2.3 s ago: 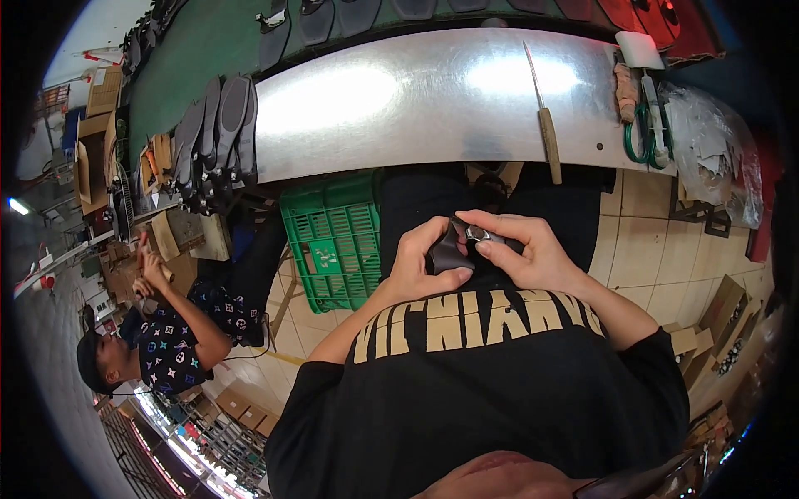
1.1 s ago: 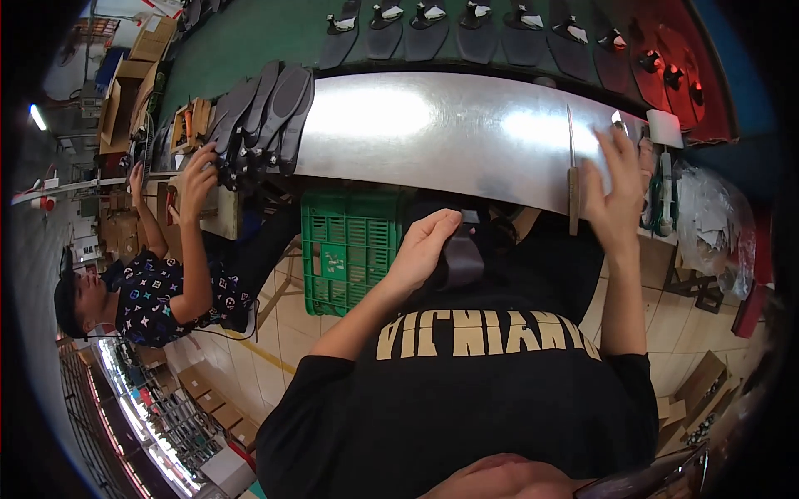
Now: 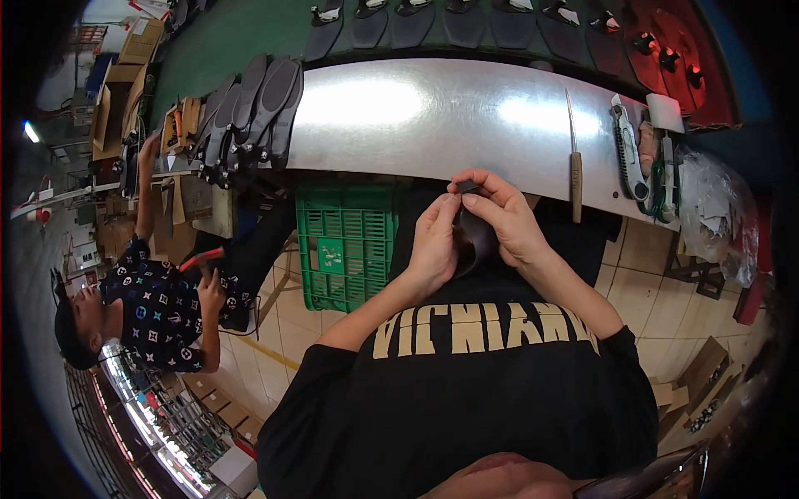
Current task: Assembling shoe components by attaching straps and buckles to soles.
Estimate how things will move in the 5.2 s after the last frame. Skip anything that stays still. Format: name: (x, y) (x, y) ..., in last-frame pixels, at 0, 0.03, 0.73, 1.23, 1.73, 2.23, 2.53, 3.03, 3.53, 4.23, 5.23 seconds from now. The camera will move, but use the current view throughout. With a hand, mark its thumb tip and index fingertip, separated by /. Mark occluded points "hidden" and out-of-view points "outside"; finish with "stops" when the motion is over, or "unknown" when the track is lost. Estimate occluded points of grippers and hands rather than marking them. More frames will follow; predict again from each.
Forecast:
black sole with attached heel: (472, 233) (472, 233) (412, 186) (223, 125) (236, 107) stops
black shoe sole: (322, 32) (322, 32) (322, 32) (322, 32) (322, 32) outside (494, 158) (509, 178) (500, 197) (496, 201) (512, 209)
glossy black heel: (325, 15) (325, 15) (325, 15) (325, 15) (317, 21) (303, 4) (476, 137) (466, 179) (454, 181) (454, 186) (470, 195)
left hand: (453, 193)/(466, 197) (453, 195)/(466, 197) (316, 146)/(329, 136) (211, 166)/(202, 162) (314, 19)/(296, 13) (309, 10)/outside (447, 134)/(452, 105) (449, 179)/(455, 147) (443, 184)/(451, 154) (450, 192)/(454, 157) (453, 209)/(468, 178)
right hand: (467, 198)/(455, 181) (468, 198)/(456, 182) (541, 166)/(533, 131) (586, 129)/(584, 108) (580, 146)/(585, 120) (589, 146)/(594, 118) (531, 146)/(516, 114) (512, 212)/(528, 181) (516, 223)/(508, 178) (515, 228)/(506, 183) (517, 226)/(504, 186)

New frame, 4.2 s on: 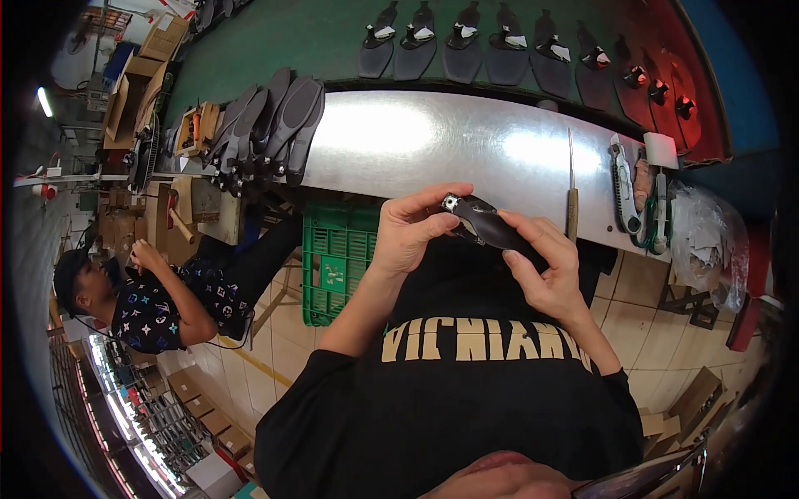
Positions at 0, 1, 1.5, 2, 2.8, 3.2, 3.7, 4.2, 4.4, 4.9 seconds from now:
black shoe sole: (497, 231) (511, 238) (514, 240) (511, 245) (512, 246) (515, 249) (507, 215) (539, 180) (538, 175) (548, 180)
black shoe sole: (378, 45) (378, 45) (378, 45) (378, 45) (378, 45) (378, 45) (378, 45) (378, 45) (349, 22) (558, 200)
glossy black heel: (459, 215) (472, 224) (482, 224) (476, 223) (472, 235) (476, 241) (490, 169) (528, 134) stops
glossy black heel: (380, 34) (380, 34) (380, 34) (380, 34) (380, 34) (380, 34) (380, 34) (368, 40) (339, 31) (471, 188)
left hand: (455, 220)/(461, 188) (457, 236)/(472, 208) (462, 226)/(481, 199) (464, 229)/(478, 199) (464, 220)/(485, 207) (481, 231)/(492, 229) (441, 117)/(440, 118) (367, 47)/(359, 39) (351, 42)/(340, 30) (459, 193)/(467, 167)
right hand: (513, 256)/(506, 214) (515, 254)/(505, 217) (509, 246)/(505, 222) (499, 262)/(497, 243) (506, 247)/(515, 237) (504, 245)/(517, 242) (509, 198)/(511, 196) (547, 189)/(551, 158) (538, 194)/(538, 166) (531, 231)/(562, 208)

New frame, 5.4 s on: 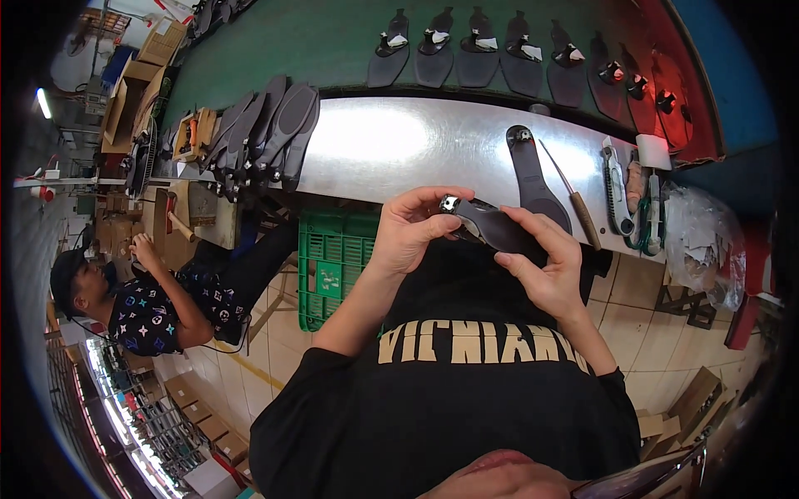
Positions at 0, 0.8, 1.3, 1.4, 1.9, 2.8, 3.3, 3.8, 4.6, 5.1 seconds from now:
black shoe sole: (502, 231) (497, 235) (505, 245) (507, 248) (508, 248) (506, 243) (507, 254) (512, 246) (528, 191) (535, 197)
black shoe sole: (388, 55) (388, 55) (388, 55) (388, 55) (388, 55) (388, 55) (388, 55) (388, 55) (388, 55) (506, 197)
glossy black heel: (459, 216) (458, 219) (467, 230) (469, 232) (474, 233) (470, 226) (467, 246) (465, 240) (488, 153) (487, 154)
glossy black heel: (391, 42) (391, 42) (391, 42) (391, 42) (391, 42) (391, 42) (391, 42) (391, 42) (380, 43) (483, 206)
left hand: (453, 222)/(458, 192) (454, 230)/(460, 199) (451, 243)/(467, 215) (451, 246)/(469, 219) (458, 236)/(477, 208) (463, 233)/(475, 206) (462, 231)/(478, 215) (476, 234)/(482, 226) (381, 50)/(373, 39) (463, 201)/(472, 178)
right hand: (503, 256)/(509, 210) (501, 258)/(501, 216) (501, 261)/(499, 221) (500, 262)/(498, 224) (497, 259)/(495, 230) (489, 257)/(494, 245) (504, 255)/(506, 225) (503, 241)/(510, 233) (550, 179)/(547, 157) (521, 202)/(515, 160)

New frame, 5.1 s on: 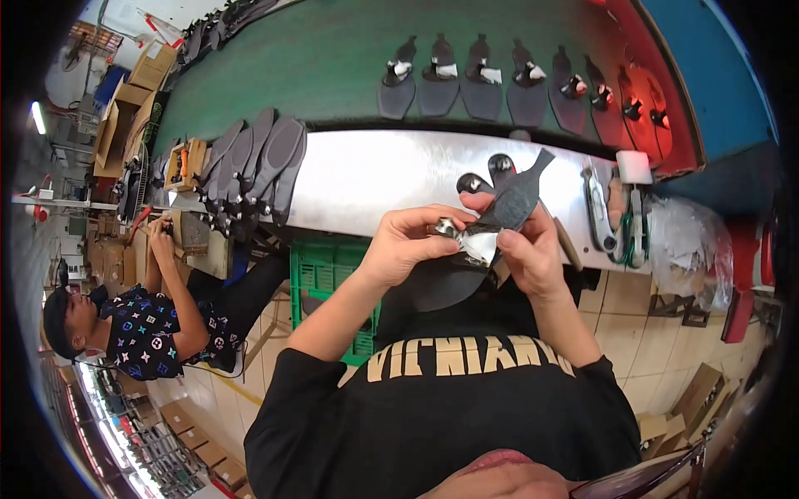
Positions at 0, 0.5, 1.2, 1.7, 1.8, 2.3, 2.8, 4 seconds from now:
black shoe sole: (489, 231) (491, 262) (487, 268) (489, 277) (489, 279) (490, 279) stops
glossy black heel: (467, 241) (450, 257) (449, 263) (460, 267) (461, 268) (466, 268) (464, 264) (453, 278)
left hand: (448, 234)/(457, 213) (439, 256)/(445, 226) (442, 263)/(450, 237) (441, 276)/(455, 248) (440, 278)/(456, 250) (445, 277)/(467, 251) (448, 269)/(465, 241) (461, 268)/(469, 265)
right hand: (503, 235)/(498, 194) (482, 289)/(494, 257) (488, 293)/(490, 252) (487, 293)/(484, 263) (487, 294)/(484, 265) (482, 291)/(481, 262) (477, 296)/(477, 280) (480, 285)/(488, 265)

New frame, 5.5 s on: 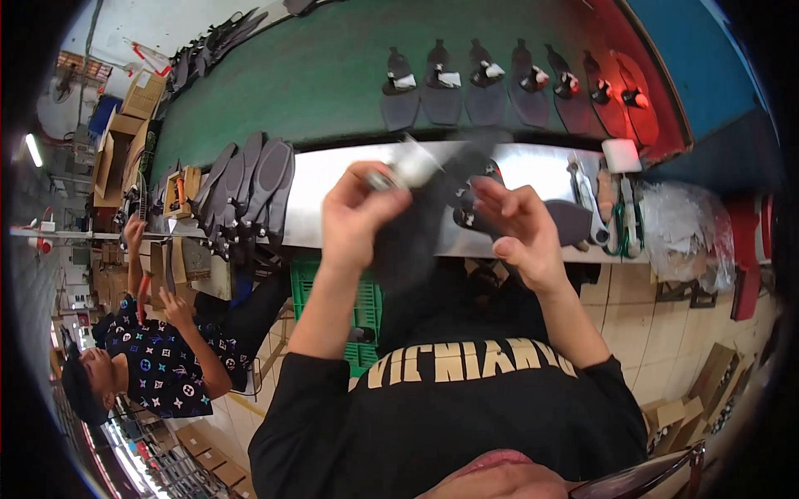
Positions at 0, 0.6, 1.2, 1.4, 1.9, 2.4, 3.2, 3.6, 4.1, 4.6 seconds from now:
black shoe sole: (431, 212) (510, 253) (467, 275) (466, 277) (468, 277) (478, 284) (484, 286) stops
glossy black heel: (402, 171) (446, 249) (429, 262) (431, 265) (434, 266) (444, 274) (452, 273) (450, 267) (440, 280) (444, 283)
left hand: (398, 194)/(382, 169) (435, 259)/(436, 233) (422, 270)/(421, 242) (425, 276)/(424, 248) (429, 279)/(429, 250) (429, 288)/(441, 262) (441, 279)/(453, 250) (440, 276)/(450, 247) (439, 265)/(455, 253) (452, 272)/(458, 270)
right hand: (494, 240)/(507, 220) (517, 246)/(528, 229) (469, 295)/(470, 250) (471, 297)/(468, 255) (474, 297)/(470, 259) (471, 301)/(465, 266) (466, 301)/(467, 282) (465, 299)/(468, 283) (474, 284)/(479, 274) (471, 283)/(485, 280)

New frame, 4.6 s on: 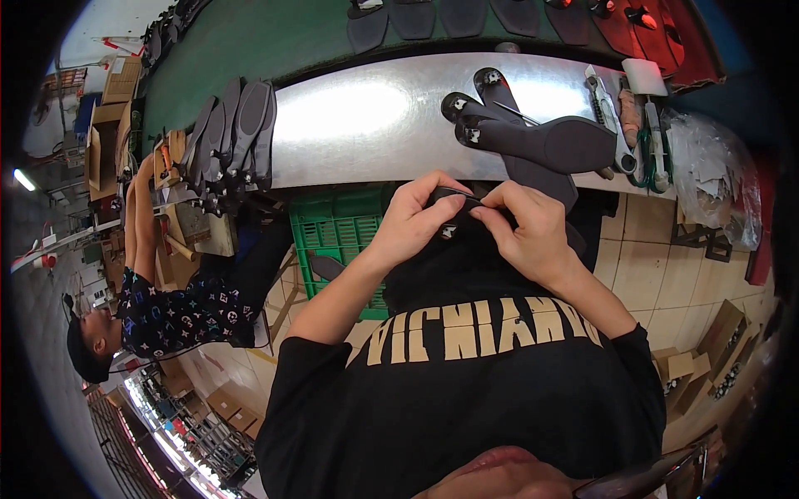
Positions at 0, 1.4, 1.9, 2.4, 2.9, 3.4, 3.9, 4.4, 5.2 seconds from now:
black shoe sole: (497, 212) (526, 146) (535, 150) stops
black shoe sole: (367, 25) (396, 86) (502, 178) (496, 205) (497, 207) (504, 214) (508, 209) stops
glossy black heel: (449, 212) (488, 102) (482, 101) stops
glossy black heel: (365, 5) (386, 58) (455, 188) (450, 193) (451, 195) (462, 204) (471, 196) (470, 196) (458, 208)
left hand: (457, 198)/(465, 197) (385, 73)/(380, 50) (447, 191)/(450, 157) (443, 203)/(447, 166) (445, 206)/(449, 169) (444, 218)/(460, 186) (452, 204)/(468, 168) (455, 206)/(470, 170) (454, 182)/(475, 177)
right hand: (481, 211)/(496, 208) (521, 147)/(533, 123) (510, 215)/(520, 167) (504, 229)/(501, 186) (506, 232)/(499, 188) (502, 231)/(492, 192) (501, 224)/(493, 197) (492, 236)/(489, 214) (497, 213)/(503, 206)

